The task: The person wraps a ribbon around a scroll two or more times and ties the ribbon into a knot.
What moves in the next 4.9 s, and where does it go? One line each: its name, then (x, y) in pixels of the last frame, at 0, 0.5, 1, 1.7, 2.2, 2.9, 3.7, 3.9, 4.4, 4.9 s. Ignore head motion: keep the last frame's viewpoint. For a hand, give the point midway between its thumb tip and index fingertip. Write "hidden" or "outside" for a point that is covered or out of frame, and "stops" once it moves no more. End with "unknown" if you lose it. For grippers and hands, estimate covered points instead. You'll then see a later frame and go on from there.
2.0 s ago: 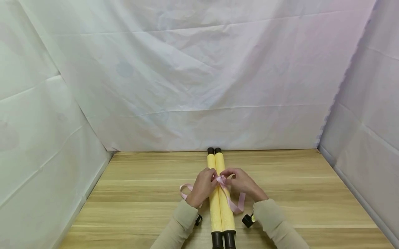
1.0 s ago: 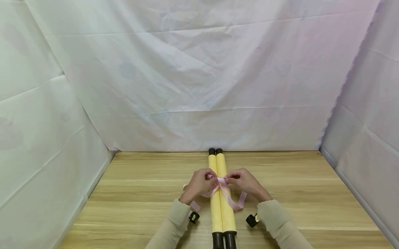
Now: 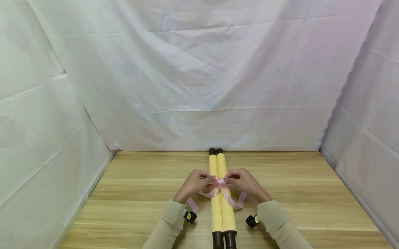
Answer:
left hand: (215, 182) (212, 186) (210, 182) (207, 180) (206, 179) (204, 180) (204, 186) (204, 187) (204, 184) (205, 175)
right hand: (224, 182) (225, 181) (227, 178) (233, 176) (236, 176) (242, 178) (243, 185) (243, 186) (242, 185) (240, 176)

